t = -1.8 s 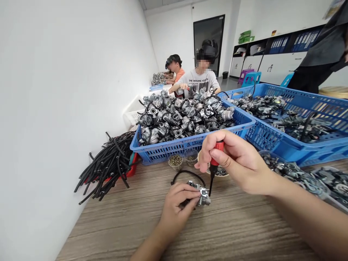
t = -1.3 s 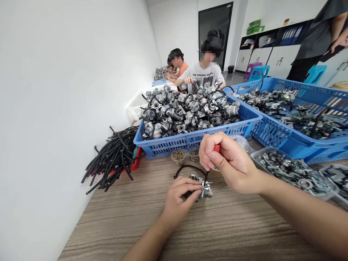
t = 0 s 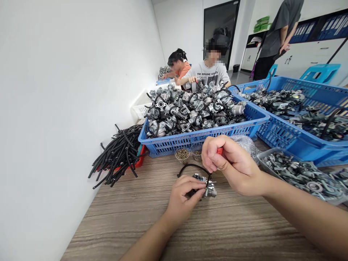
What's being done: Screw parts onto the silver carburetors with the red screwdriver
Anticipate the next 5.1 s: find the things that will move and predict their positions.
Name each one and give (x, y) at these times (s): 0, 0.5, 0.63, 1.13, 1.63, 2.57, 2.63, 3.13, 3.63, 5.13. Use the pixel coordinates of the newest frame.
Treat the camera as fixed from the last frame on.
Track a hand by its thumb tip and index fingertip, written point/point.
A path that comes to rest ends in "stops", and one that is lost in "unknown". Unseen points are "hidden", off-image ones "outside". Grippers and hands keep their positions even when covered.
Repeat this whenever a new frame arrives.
red-handled screwdriver: (214, 166) (217, 167) (218, 165) (217, 164) (217, 169) (221, 167) (222, 167) (223, 171) (220, 167) (224, 165)
right hand: (211, 157)/(211, 161) (223, 168)/(211, 165) (221, 167)/(213, 163) (219, 171)/(215, 162) (216, 173)/(211, 173) unknown

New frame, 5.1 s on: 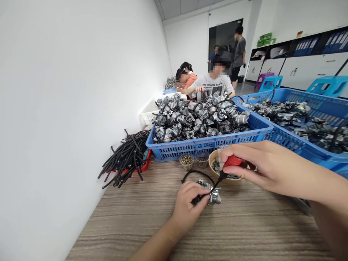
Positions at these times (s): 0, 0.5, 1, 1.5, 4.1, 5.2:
red-handled screwdriver: (227, 170) (223, 170) (220, 173) (224, 172) hidden (227, 180)
left hand: (209, 196)/(211, 193) (210, 197)/(212, 193) (209, 196)/(212, 194) (209, 192)/(212, 190) (219, 202)/(220, 199) (213, 193)/(215, 192)
right hand: (226, 173)/(227, 169) (227, 172)/(219, 168) (218, 181)/(212, 169) (213, 172)/(219, 169) unknown

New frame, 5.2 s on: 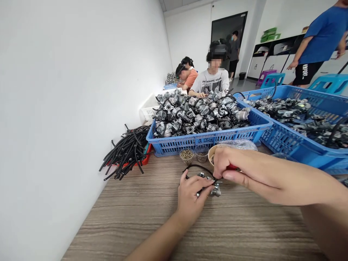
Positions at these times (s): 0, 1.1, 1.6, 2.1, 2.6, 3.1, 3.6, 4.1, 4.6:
red-handled screwdriver: (226, 171) (224, 164) (229, 170) (226, 169) (226, 170) (229, 174) (235, 184) (225, 170) (223, 168)
right hand: (227, 178)/(225, 180) (224, 169)/(216, 161) (230, 174)/(224, 179) (222, 173)/(219, 173) (216, 166)/(229, 170) (240, 183)/(224, 179) (251, 193)/(239, 197) (225, 178)/(224, 173) (212, 173)/(217, 167)

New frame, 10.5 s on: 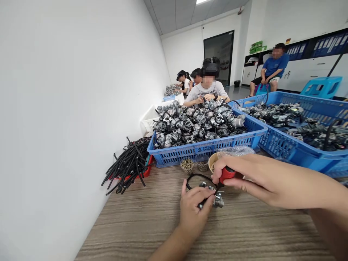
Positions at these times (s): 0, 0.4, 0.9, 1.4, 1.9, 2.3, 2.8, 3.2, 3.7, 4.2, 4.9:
red-handled screwdriver: hidden (224, 177) (223, 173) (227, 178) (234, 182) (226, 177) (225, 176) (223, 180) (223, 172) (226, 178) (227, 177)
left hand: (211, 197)/(217, 195) (209, 204)/(216, 195) (211, 202)/(215, 194) stops

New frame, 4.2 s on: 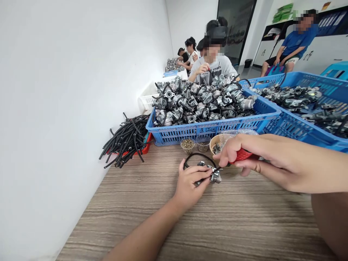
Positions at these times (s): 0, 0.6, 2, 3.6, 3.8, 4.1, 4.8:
red-handled screwdriver: (234, 158) (234, 158) (234, 156) hidden (230, 154) (228, 152) (232, 155)
right hand: (239, 165)/(228, 164) (224, 164)/(232, 160) (240, 159)/(233, 161) unknown

